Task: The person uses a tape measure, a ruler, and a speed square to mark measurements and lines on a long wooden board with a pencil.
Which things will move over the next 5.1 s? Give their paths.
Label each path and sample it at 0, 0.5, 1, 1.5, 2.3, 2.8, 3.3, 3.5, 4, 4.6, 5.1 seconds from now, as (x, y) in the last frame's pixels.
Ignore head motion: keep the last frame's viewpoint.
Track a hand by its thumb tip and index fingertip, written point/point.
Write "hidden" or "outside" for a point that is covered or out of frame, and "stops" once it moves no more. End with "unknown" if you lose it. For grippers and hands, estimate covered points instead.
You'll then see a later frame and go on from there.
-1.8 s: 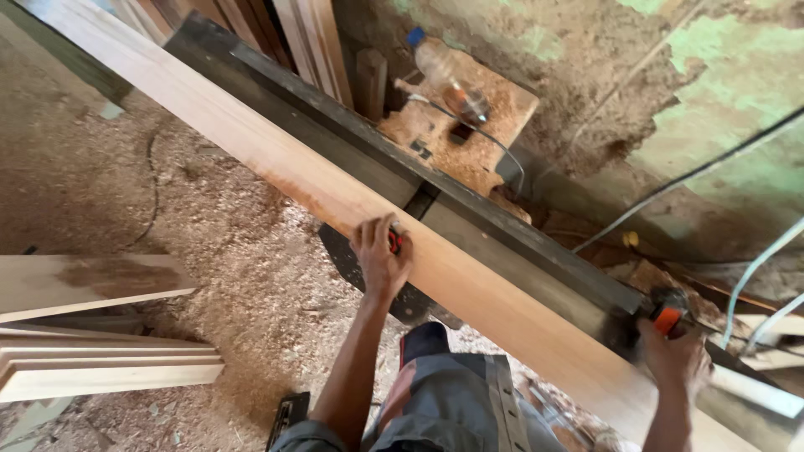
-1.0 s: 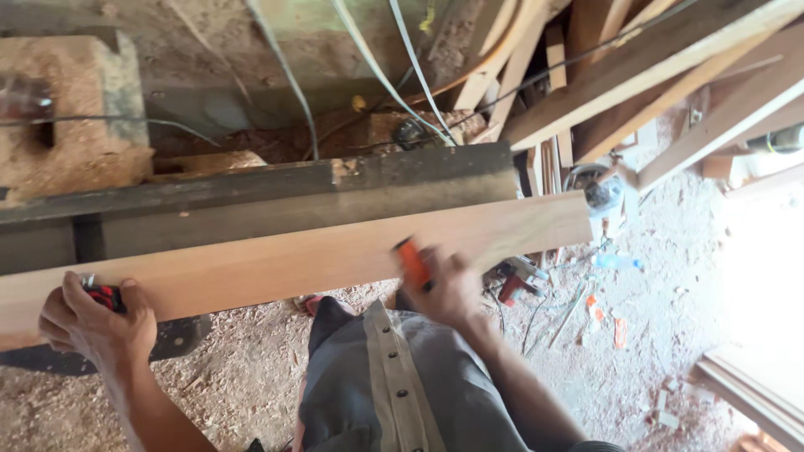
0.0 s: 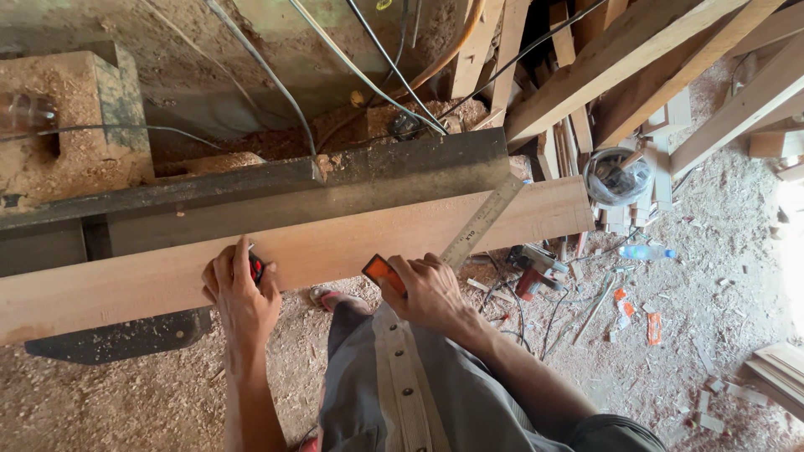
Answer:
red and black tape measure: (255, 269) (242, 267) (242, 267) (235, 272) (391, 306) (388, 299) (375, 301) (285, 311) (269, 289) (274, 281) (278, 284)
steel try square with orange handle: (446, 261) (450, 254) (401, 274) (405, 190) (427, 178) stops
black pencil: hidden hidden hidden hidden hidden hidden hidden (695, 206) (597, 223) (587, 208) (583, 204)
left hand: (275, 269)/(243, 236) (383, 282)/(377, 263) (346, 256)/(347, 249) (246, 265)/(227, 253) (400, 312)/(400, 305) (403, 297)/(398, 288) (392, 292)/(391, 285) (293, 306)/(290, 302) (263, 285)/(259, 287) (255, 287)/(246, 290) (260, 291)/(254, 292)
right hand: (385, 281)/(395, 273) (397, 281)/(389, 261) (454, 228)/(450, 221) (452, 165)/(474, 181) (523, 165)/(524, 162) (512, 240)/(512, 233) (554, 266)/(544, 257) (654, 216)/(664, 196) (578, 222)/(586, 217) (570, 213)/(580, 206) (564, 211)/(576, 205)

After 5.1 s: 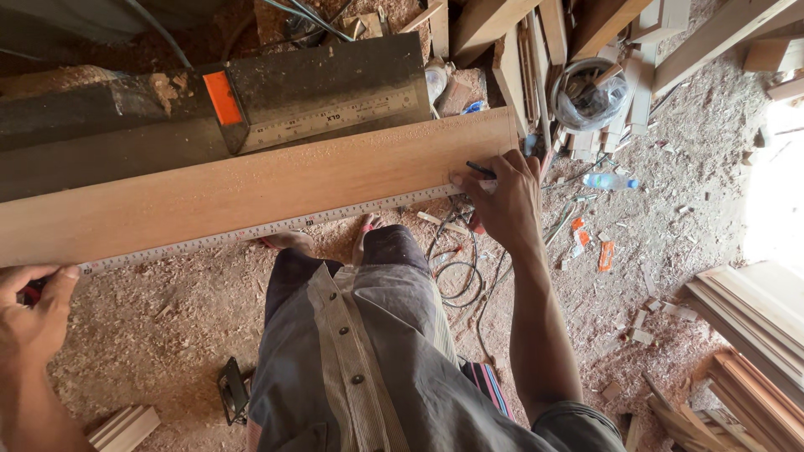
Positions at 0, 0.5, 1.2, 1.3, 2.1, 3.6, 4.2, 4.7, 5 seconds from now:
red and black tape measure: (31, 291) (32, 291) (35, 261) (35, 263) (50, 250) (32, 253) (12, 254) outside outside
black pencil: (482, 171) (484, 170) (490, 177) (490, 177) (441, 181) (312, 195) (341, 168) (345, 171) (350, 169)
left hand: (67, 279)/(61, 280) (66, 283)/(62, 280) (88, 248)/(75, 247) (88, 247)/(73, 247) (78, 244)/(66, 243) (84, 241)/(69, 239) (65, 239)/(50, 239) (54, 248)/(36, 247) (54, 243)/(38, 245)
right hand: (456, 181)/(475, 171) (455, 180)/(475, 168) (467, 181)/(489, 170) (468, 184)/(489, 170) (445, 158)/(415, 174) (271, 208)/(276, 204) (304, 172)/(304, 175) (308, 175)/(310, 177) (312, 171)/(313, 174)

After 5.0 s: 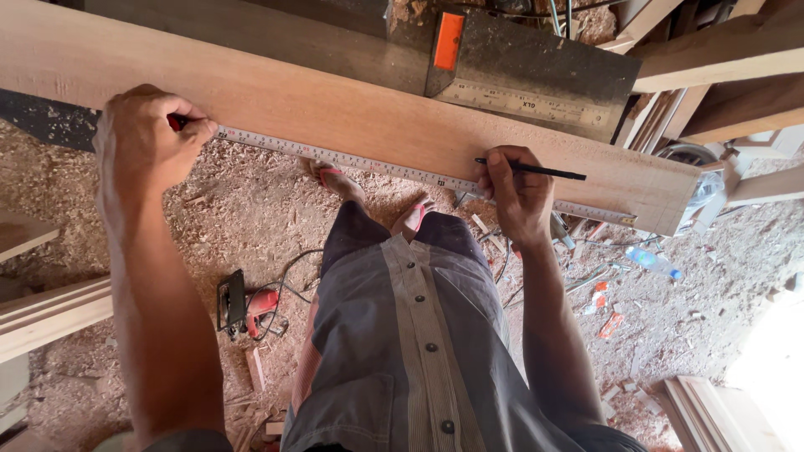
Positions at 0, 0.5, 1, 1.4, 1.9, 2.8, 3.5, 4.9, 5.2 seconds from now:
red and black tape measure: (178, 122) (179, 122) (178, 120) (178, 120) (174, 126) (177, 125) (179, 125) (190, 133) (195, 132)
black pencil: (531, 168) (519, 180) (513, 185) (513, 183) (461, 183) (427, 166) (424, 170) (522, 192) (493, 195)
left hand: (212, 127)/(197, 122) (211, 128)/(198, 123) (210, 128)/(197, 124) (209, 128)/(197, 121) (205, 130)/(193, 122) (208, 131)/(196, 122) (211, 135)/(198, 126) (220, 137)/(210, 130) (220, 141)/(211, 136)
right hand: (495, 156)/(487, 158) (487, 160)/(482, 162) (479, 166)/(477, 167) (479, 164)/(476, 167) (430, 165)/(431, 165) (390, 164)/(390, 164) (388, 165)/(388, 163) (489, 174)/(485, 171) (461, 180)/(464, 176)

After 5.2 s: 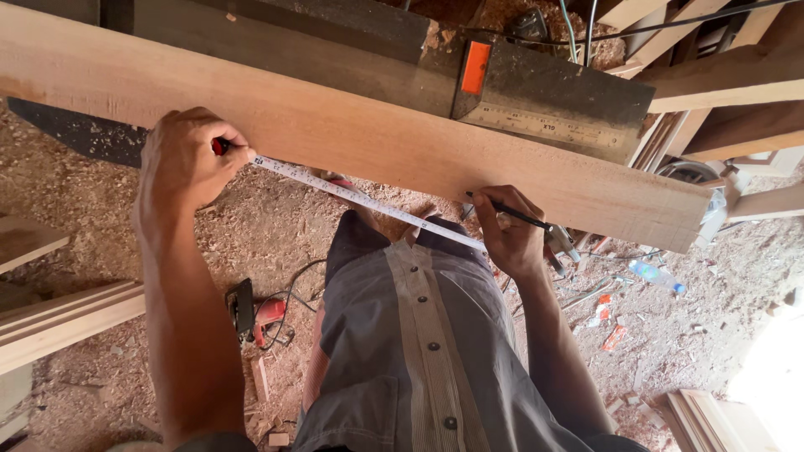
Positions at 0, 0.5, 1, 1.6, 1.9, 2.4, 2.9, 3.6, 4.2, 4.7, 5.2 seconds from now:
red and black tape measure: (221, 147) (218, 147) (220, 145) (219, 147) (218, 145) (209, 150) (198, 191) (134, 148) (147, 140) stops
black pencil: (510, 211) (507, 213) (509, 214) (430, 210) (449, 229) (519, 278) (560, 254) (470, 202) (473, 200) (473, 198) (469, 192)
left hand: (245, 156)/(236, 151) (246, 156)/(237, 149) (246, 155)/(237, 148) (245, 156)/(236, 149) (245, 158)/(237, 153) (246, 164)/(240, 153) (231, 196)/(219, 187) (175, 154)/(165, 147) (184, 148)/(171, 141) (184, 151)/(171, 145) (186, 152)/(171, 149)
right hand: (479, 196)/(481, 193) (475, 201)/(478, 198) (477, 202)/(478, 197) (407, 198)/(404, 187) (418, 212)/(419, 206) (503, 268)/(524, 256) (554, 256)/(564, 246) (454, 203)/(464, 194) stops

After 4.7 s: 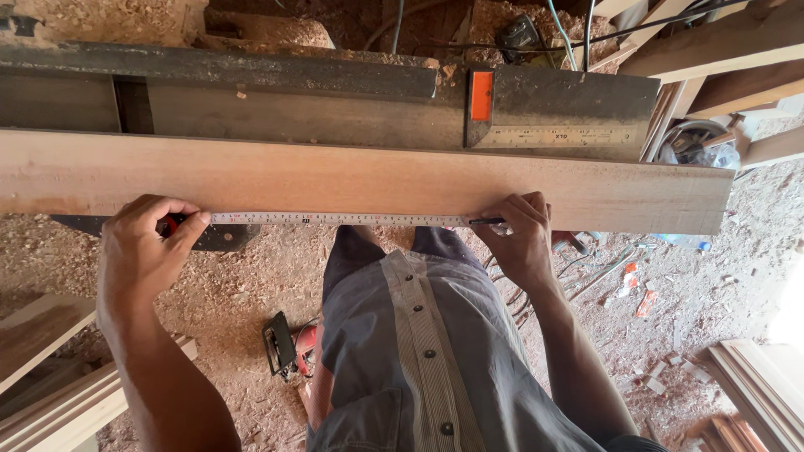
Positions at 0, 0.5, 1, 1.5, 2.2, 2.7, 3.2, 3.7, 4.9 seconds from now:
red and black tape measure: (170, 225) (172, 224) (100, 210) (29, 210) (17, 207) (43, 214) (23, 221) (15, 215) (18, 215)
black pencil: (489, 221) (484, 216) (492, 214) (491, 213) (492, 197) (381, 195) (311, 208) (305, 213) (302, 212)
left hand: (203, 221)/(189, 217) (205, 221)/(190, 220) (139, 209)/(126, 203) (77, 210)/(61, 209) (73, 204)/(60, 203) (70, 202)/(61, 206) (70, 209)/(63, 214) (77, 210)/(59, 211) (82, 211)/(65, 212)
right hand: (474, 227)/(481, 217) (468, 225)/(481, 216) (473, 223)/(485, 211) (474, 221)/(485, 211) (472, 213)/(487, 195) (355, 211)/(353, 218) (278, 208)/(277, 208) (271, 213)/(269, 210) (269, 212)/(268, 208)

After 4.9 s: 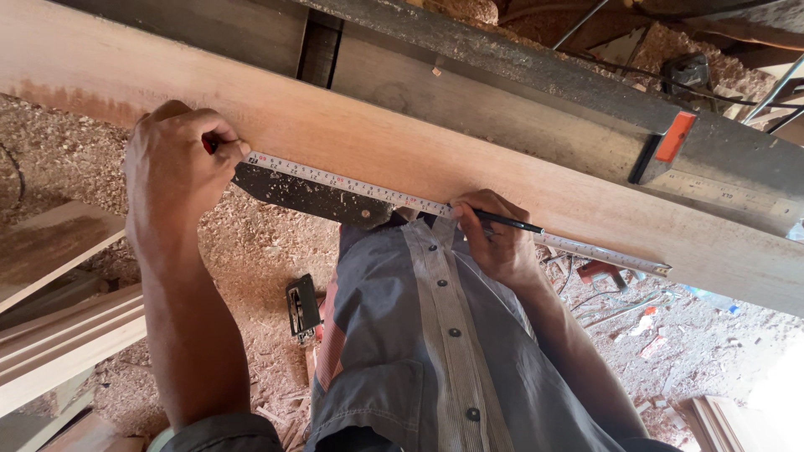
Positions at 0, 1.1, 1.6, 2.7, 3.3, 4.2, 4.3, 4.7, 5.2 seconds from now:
red and black tape measure: (212, 142) (209, 142) (165, 133) stops
black pencil: (498, 217) (505, 205) (517, 210) (517, 207) (514, 212) (512, 215) (513, 216) (514, 214) (490, 211)
left hand: (245, 148)/(228, 144) (242, 150)/(230, 148) (201, 143)/(187, 144) stops
right hand: (459, 207)/(459, 202) (472, 198)/(463, 196) (484, 201)/(474, 199) (483, 198)/(474, 196) (480, 199)/(472, 196) (479, 200)/(472, 197) (480, 199)/(474, 197) (481, 198)/(475, 198) (454, 199)/(450, 197)

